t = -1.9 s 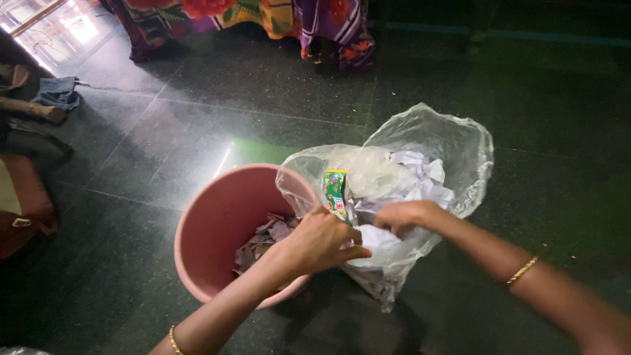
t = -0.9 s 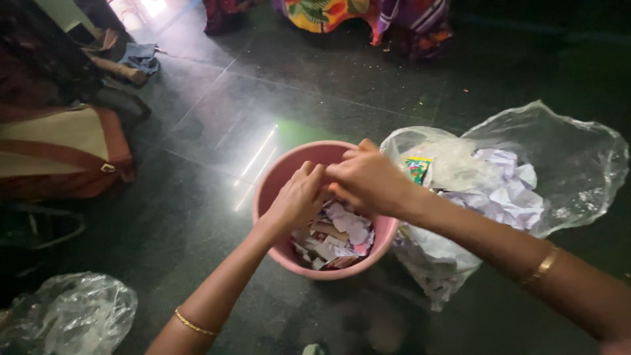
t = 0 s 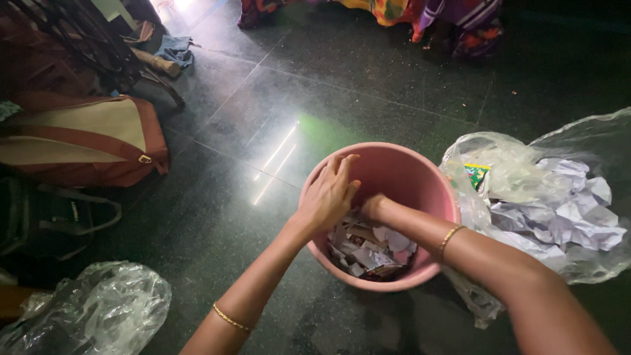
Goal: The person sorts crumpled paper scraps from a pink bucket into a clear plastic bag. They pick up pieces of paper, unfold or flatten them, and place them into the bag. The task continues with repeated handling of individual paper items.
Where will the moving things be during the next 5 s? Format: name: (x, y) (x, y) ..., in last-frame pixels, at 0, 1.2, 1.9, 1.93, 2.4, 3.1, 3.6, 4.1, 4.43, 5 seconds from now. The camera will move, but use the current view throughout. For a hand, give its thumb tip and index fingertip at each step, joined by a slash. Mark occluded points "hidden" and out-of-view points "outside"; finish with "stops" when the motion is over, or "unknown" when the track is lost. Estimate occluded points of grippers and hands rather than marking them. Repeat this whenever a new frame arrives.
crumpled white paper sheet: hidden (495, 162) (613, 133) (603, 141) (597, 165) hidden hidden hidden hidden hidden
left hand: (357, 183)/(353, 154) (459, 167)/(459, 160) (534, 230)/(544, 186) (521, 235)/(532, 199) (479, 249)/(500, 226) (388, 160)/(388, 144) (373, 168)/(381, 156) (364, 178)/(369, 170) (362, 185)/(365, 175) (359, 155)/(358, 148)
right hand: (367, 220)/(361, 216) (528, 170)/(526, 142) outside outside/(625, 158) (565, 201)/(564, 184) (429, 209)/(430, 203) (374, 220)/(371, 220) (346, 220)/(339, 208) (348, 230)/(337, 222) (372, 189)/(370, 185)

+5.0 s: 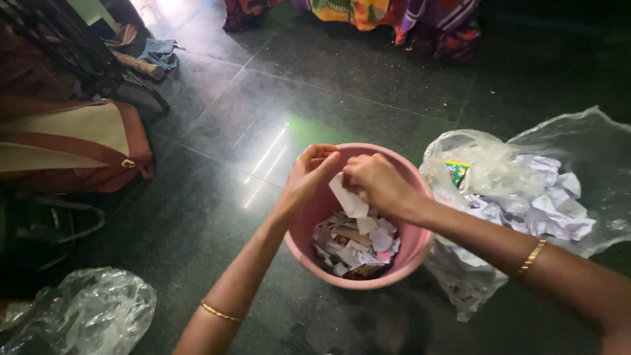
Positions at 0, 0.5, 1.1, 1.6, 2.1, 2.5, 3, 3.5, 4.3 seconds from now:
white handwritten note: (349, 196) (410, 195) (469, 186) (504, 189) (500, 191) (482, 193) (474, 209) (478, 197) (503, 202)
left hand: (335, 157)/(335, 150) (412, 176)/(421, 171) (455, 197)/(450, 187) (511, 211)/(496, 192) (492, 195)/(485, 188) (475, 160)/(465, 157) (475, 181)/(503, 167) (448, 189)/(445, 177) (419, 156)/(416, 142)
right hand: (349, 190)/(348, 186) (429, 184)/(435, 163) (521, 190)/(512, 183) (529, 201)/(532, 201) (533, 202)/(541, 206) (566, 181)/(539, 181) (509, 223)/(486, 197) (510, 217)/(495, 158) (523, 196)/(513, 169)

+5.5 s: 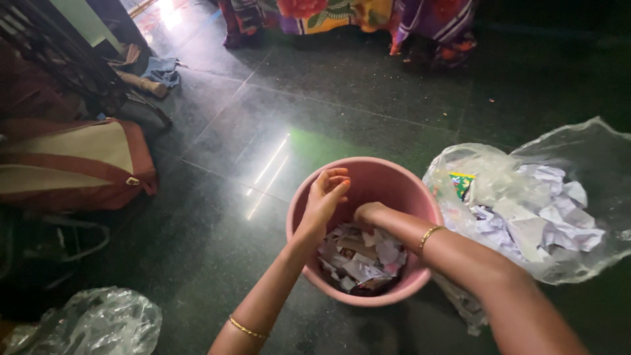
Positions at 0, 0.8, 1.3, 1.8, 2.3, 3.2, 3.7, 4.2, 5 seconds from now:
yellow card with colorful print: hidden (364, 206) (447, 187) (515, 194) (494, 175) (517, 222) stops
left hand: (345, 184)/(344, 172) (353, 178)/(358, 170) (472, 176)/(462, 164) (556, 157)/(544, 169) (512, 142)/(505, 152) (495, 277)/(467, 231) (439, 257)/(446, 241) (512, 219)/(506, 188) (351, 168)/(352, 165)
right hand: (360, 228)/(360, 226) (380, 186)/(376, 180) (492, 175)/(490, 158) (575, 172)/(584, 166) (577, 212)/(574, 204) (537, 218)/(528, 210) (559, 310)/(515, 291) (525, 231)/(504, 212) (363, 249)/(355, 242)

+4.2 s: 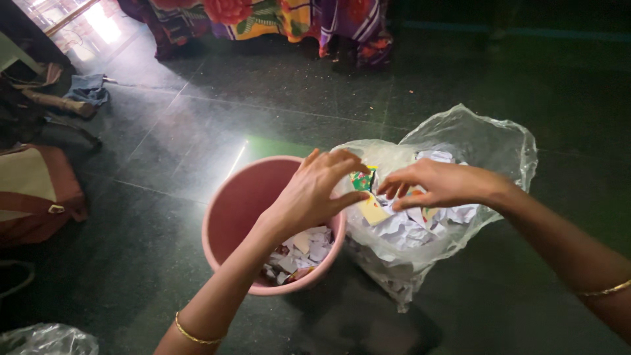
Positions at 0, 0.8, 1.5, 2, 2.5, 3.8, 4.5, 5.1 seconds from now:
purple card with white paper scraps: hidden hidden hidden hidden hidden (311, 169) (406, 131) (426, 210)
large beige cardboard piece: hidden hidden hidden hidden hidden (285, 207) (308, 189) (369, 188)
small crumpled white paper: hidden hidden hidden hidden hidden (290, 186) (314, 155) (392, 155)
left hand: (369, 199)/(366, 172) (245, 169)/(250, 166) (232, 180)/(240, 174) (228, 181)/(234, 174) (213, 176)/(228, 173) (285, 187)/(280, 177) (307, 159)/(306, 161) (390, 160)/(375, 155)
right hand: (392, 208)/(381, 194) (285, 244)/(279, 239) (265, 246)/(259, 242) (281, 255)/(277, 252) (260, 231)/(258, 230) (322, 177)/(311, 150) (402, 143)/(401, 136) (391, 157)/(386, 130)

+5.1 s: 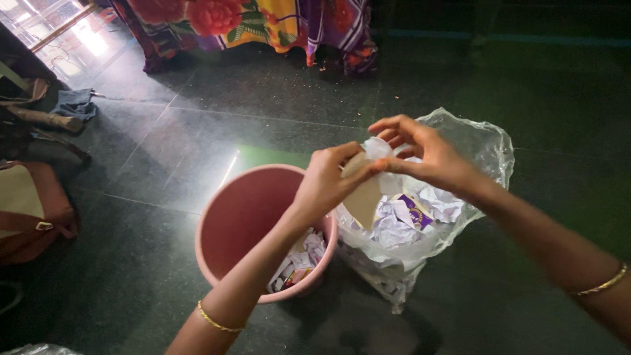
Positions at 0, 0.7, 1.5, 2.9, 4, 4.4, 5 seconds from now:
large beige cardboard piece: (361, 193) (385, 175) (372, 188) (360, 184) (381, 172) (378, 171) (386, 189)
left hand: (379, 166)/(365, 162) (381, 162)/(376, 158) (371, 158)/(368, 171) (354, 154)/(351, 157) (374, 167)/(368, 163) (376, 156)/(380, 162) (372, 156)/(370, 165)
right hand: (380, 163)/(374, 138) (387, 172)/(390, 163) (376, 175)/(383, 165) (370, 187)/(378, 173) (380, 178)/(386, 169) (387, 179)/(385, 171) (386, 167)/(394, 158)

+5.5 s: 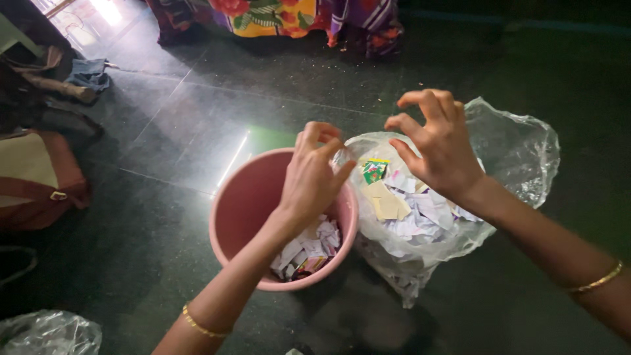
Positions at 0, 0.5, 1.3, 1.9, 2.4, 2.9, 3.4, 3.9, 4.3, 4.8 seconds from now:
small beige cardboard piece: hidden hidden hidden hidden hidden (304, 176) (363, 156) (394, 207) stops
small white paper scrap: hidden hidden hidden hidden hidden hidden hidden hidden (432, 156) (420, 167)
left hand: (353, 164)/(344, 149) (257, 161)/(261, 158) (244, 177)/(250, 176) (235, 173)/(246, 171) (220, 158)/(239, 160) (298, 172)/(298, 165) (336, 154)/(339, 148) (369, 157)/(364, 142) (397, 165)/(395, 144) (418, 165)/(406, 161)
right hand: (393, 143)/(392, 127) (290, 219)/(278, 211) (285, 250)/(269, 233) (279, 243)/(272, 234) (269, 220)/(268, 214) (314, 173)/(312, 165) (380, 154)/(380, 145) (425, 134)/(413, 139) (440, 169)/(404, 144) (414, 171)/(413, 161)

